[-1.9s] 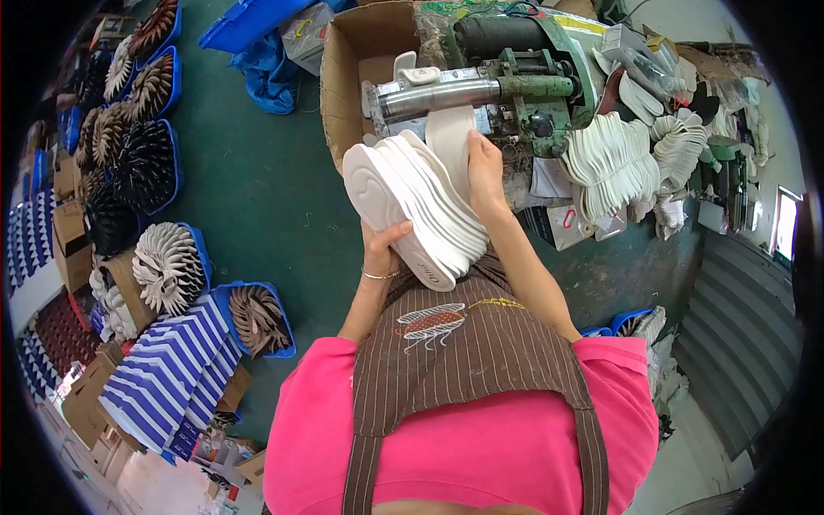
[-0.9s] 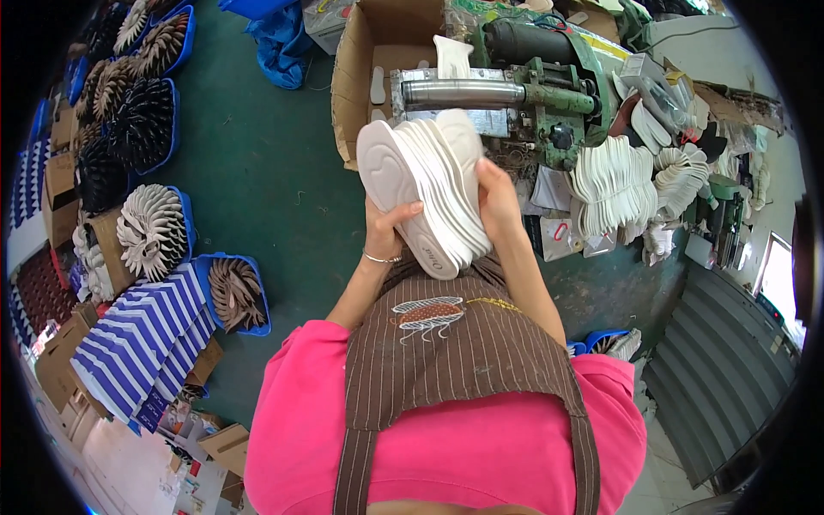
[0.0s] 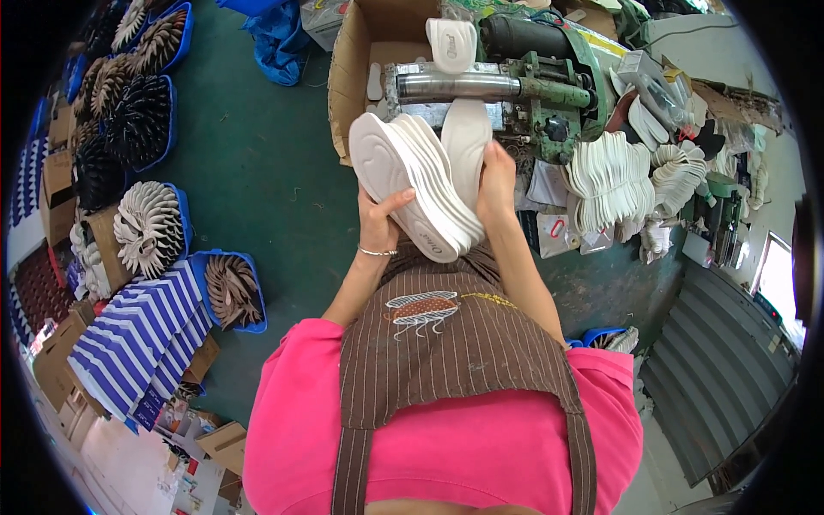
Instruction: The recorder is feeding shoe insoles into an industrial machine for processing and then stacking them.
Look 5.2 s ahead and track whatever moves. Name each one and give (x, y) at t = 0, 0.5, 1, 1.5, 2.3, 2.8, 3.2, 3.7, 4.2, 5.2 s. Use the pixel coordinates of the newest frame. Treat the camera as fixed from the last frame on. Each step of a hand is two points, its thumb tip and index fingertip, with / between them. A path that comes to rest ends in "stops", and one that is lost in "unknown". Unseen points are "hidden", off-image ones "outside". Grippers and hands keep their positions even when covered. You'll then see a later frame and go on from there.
stack of white insoles: (409, 187) (413, 180) (408, 176) (366, 202) (379, 177) (399, 177) stops
white insole: (466, 148) (454, 109) hidden hidden hidden hidden hidden hidden hidden hidden
white insole: hidden hidden hidden hidden hidden (457, 149) (444, 59) hidden hidden hidden
white insole: hidden hidden hidden hidden hidden hidden (461, 157) (451, 121) (459, 52) hidden
left hand: (412, 194)/(390, 157) (416, 185)/(387, 147) (408, 181)/(382, 150) (342, 205)/(344, 185) (371, 189)/(358, 160) (415, 194)/(396, 171) (412, 194)/(398, 173) (411, 186)/(394, 168) (406, 186)/(391, 170) (394, 177)/(397, 159)
right hand: (487, 144)/(469, 145) (469, 144)/(445, 154) (454, 164)/(450, 159) (451, 32)/(464, 33) (414, 158)/(411, 169) (476, 142)/(464, 150) (473, 153)/(457, 156) (455, 148)/(439, 157) (455, 163)/(438, 166) (442, 152)/(431, 156)

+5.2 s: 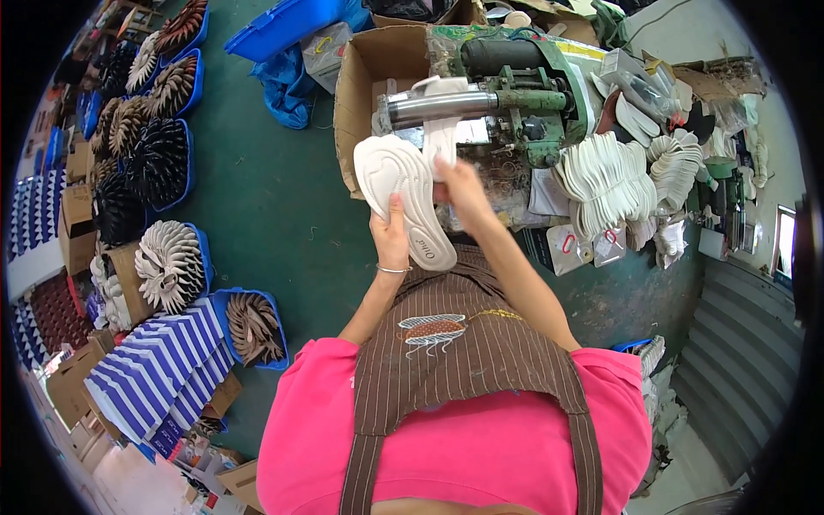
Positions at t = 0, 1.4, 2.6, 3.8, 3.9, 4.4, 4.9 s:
stack of white insoles: hidden (598, 172) (622, 152) (579, 183) (544, 177) (447, 169) (361, 170)
left hand: (395, 194)/(398, 180) (470, 203)/(459, 190) (572, 216)/(587, 198) (585, 243)/(487, 146) (553, 242)/(452, 149) (450, 213)/(367, 161) (368, 192)/(308, 169)
right hand: (438, 169)/(428, 174) (557, 214)/(575, 198) (595, 170)/(633, 151) (590, 238)/(596, 191) (547, 244)/(567, 191) (475, 209)/(489, 182) (478, 198)/(480, 187)

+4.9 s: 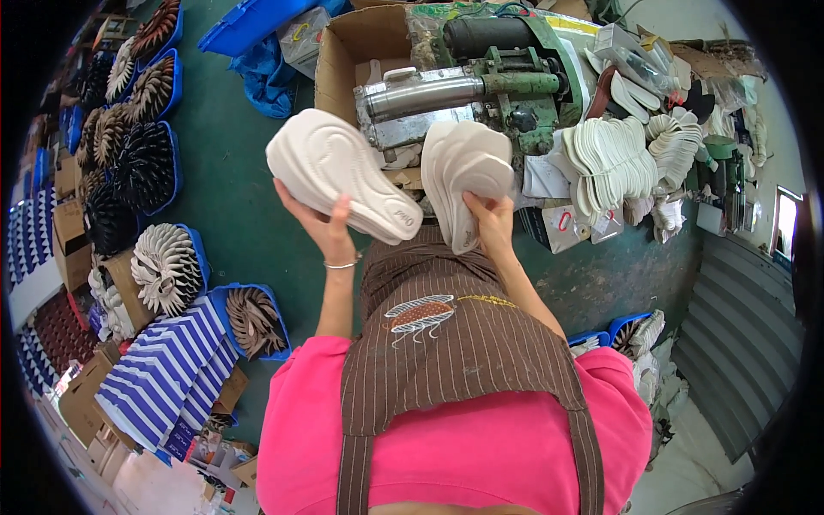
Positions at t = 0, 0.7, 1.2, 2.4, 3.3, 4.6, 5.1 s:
stack of white insoles: (337, 174) (321, 196) (319, 202) (339, 180) (323, 209) (319, 197) (336, 229)
small bunch of white insoles: (463, 178) (441, 170) (434, 151) hidden hidden hidden hidden
small bunch of white insoles: hidden hidden hidden (409, 158) (440, 142) hidden hidden
small bunch of white insoles: hidden hidden hidden hidden hidden (446, 167) (442, 144)
left hand: (346, 197)/(283, 177) (283, 210)/(304, 176) (277, 218)/(302, 180) (376, 195)/(300, 181) (292, 217)/(311, 188) (311, 215)/(308, 185) (298, 253)/(355, 189)
right hand: (464, 190)/(466, 178) (446, 179)/(446, 172) (440, 159)/(440, 144) (411, 179)/(413, 163) (443, 147)/(444, 142) (446, 176)/(451, 158) (440, 147)/(442, 138)

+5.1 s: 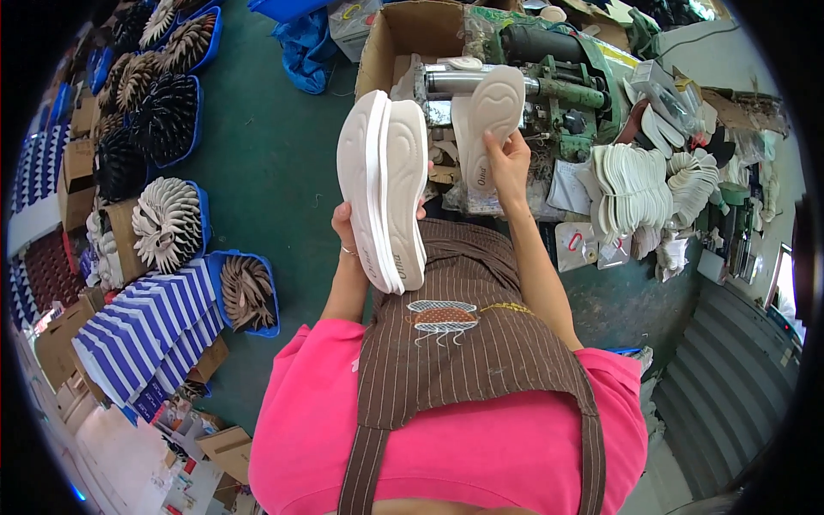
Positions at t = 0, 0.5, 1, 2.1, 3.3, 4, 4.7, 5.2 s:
stack of white insoles: (382, 187) (390, 156) (421, 159) (392, 170) (405, 167) (402, 159) (434, 169) (431, 166)
white insole: hidden hidden hidden hidden (478, 164) (473, 47) hidden hidden
white insole: hidden hidden hidden hidden hidden (459, 175) (473, 75) hidden
left hand: (337, 203)/(405, 155) (376, 183)/(374, 144) (408, 198)/(416, 155) (383, 189)/(392, 160) (402, 177)/(406, 153) (425, 174)/(420, 150) (439, 176)/(434, 161) (455, 167)/(445, 149)
right hand: (487, 137)/(489, 130) (434, 161)/(444, 135) (434, 188)/(452, 135) (475, 149)/(477, 134) (476, 160)/(476, 150) (476, 170)/(478, 164) (461, 175)/(465, 174) (505, 150)/(504, 153)

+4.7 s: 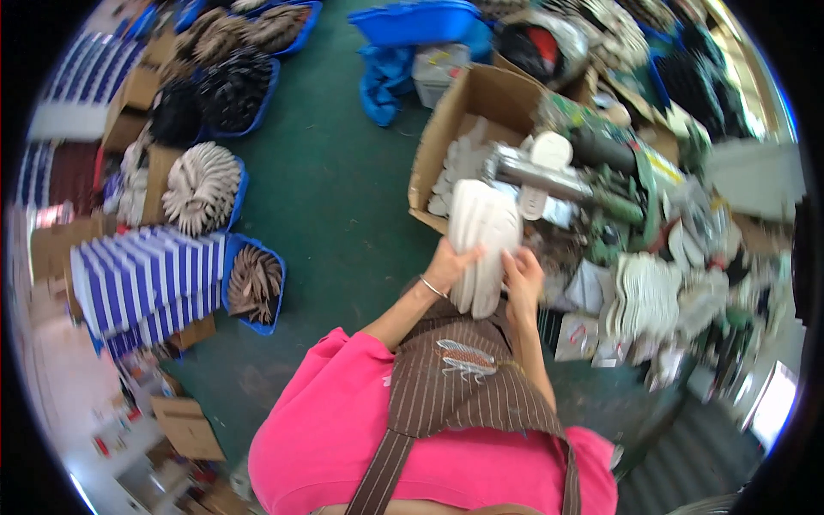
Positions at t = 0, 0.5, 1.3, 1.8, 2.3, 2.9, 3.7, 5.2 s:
stack of white insoles: hidden hidden hidden hidden hidden (629, 305) (635, 289) (500, 250)
left hand: (486, 251)/(485, 236) (504, 249)/(499, 229) (499, 251)/(480, 224) (480, 242)/(491, 239) (490, 256)/(486, 240) (606, 312)/(593, 289) (656, 301)/(636, 249) (487, 261)/(499, 235)
right hand: (504, 255)/(507, 255) (548, 243)/(546, 245) (526, 262)/(513, 257) (514, 239)/(504, 239) (522, 290)/(527, 284) (625, 322)/(634, 300) (668, 353)/(676, 355) (513, 278)/(544, 247)

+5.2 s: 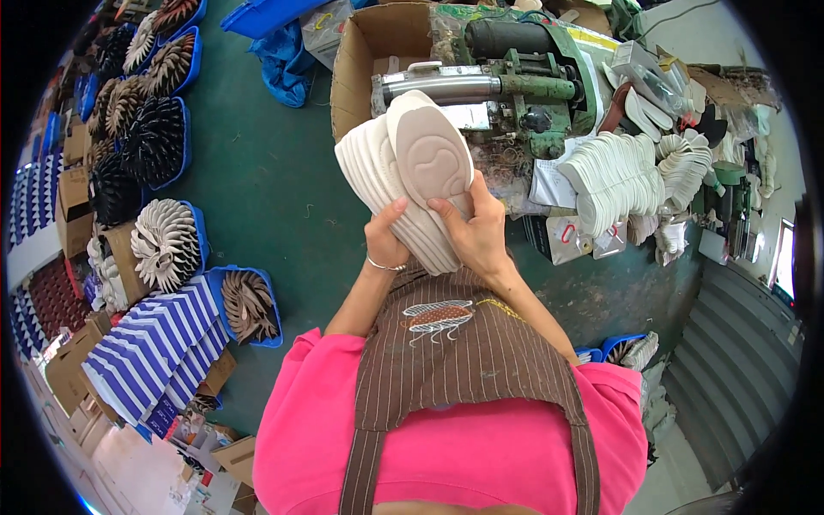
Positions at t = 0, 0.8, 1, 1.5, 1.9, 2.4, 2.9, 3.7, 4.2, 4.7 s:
stack of white insoles: (409, 180) (408, 172) (404, 168) (360, 166) (328, 175) (367, 177) (382, 171) (368, 172) (375, 175) (376, 174)
small bunch of white insoles: hidden (471, 155) (477, 154) (467, 169) (465, 166) (447, 147) hidden hidden hidden hidden
white insole: hidden hidden hidden hidden hidden hidden hidden (446, 173) (425, 60) hidden
white insole: hidden hidden hidden hidden hidden hidden hidden hidden (453, 154) (436, 106)
left hand: (397, 199)/(408, 165) (401, 196)/(415, 156) (396, 194)/(410, 152) (348, 173)/(358, 158) (314, 181)/(323, 159) (367, 188)/(368, 162) (404, 179)/(392, 155) (399, 171)/(385, 154) (397, 168)/(384, 157) (387, 165)/(388, 160)
right hand: (436, 204)/(455, 157) (446, 189)/(459, 157) (453, 179)/(467, 154) (464, 191)/(476, 172) (461, 171)/(470, 155) (443, 139)/(436, 143) (424, 171)/(423, 165) (446, 172)/(448, 166) (450, 153)/(450, 148) (422, 175)/(421, 168)

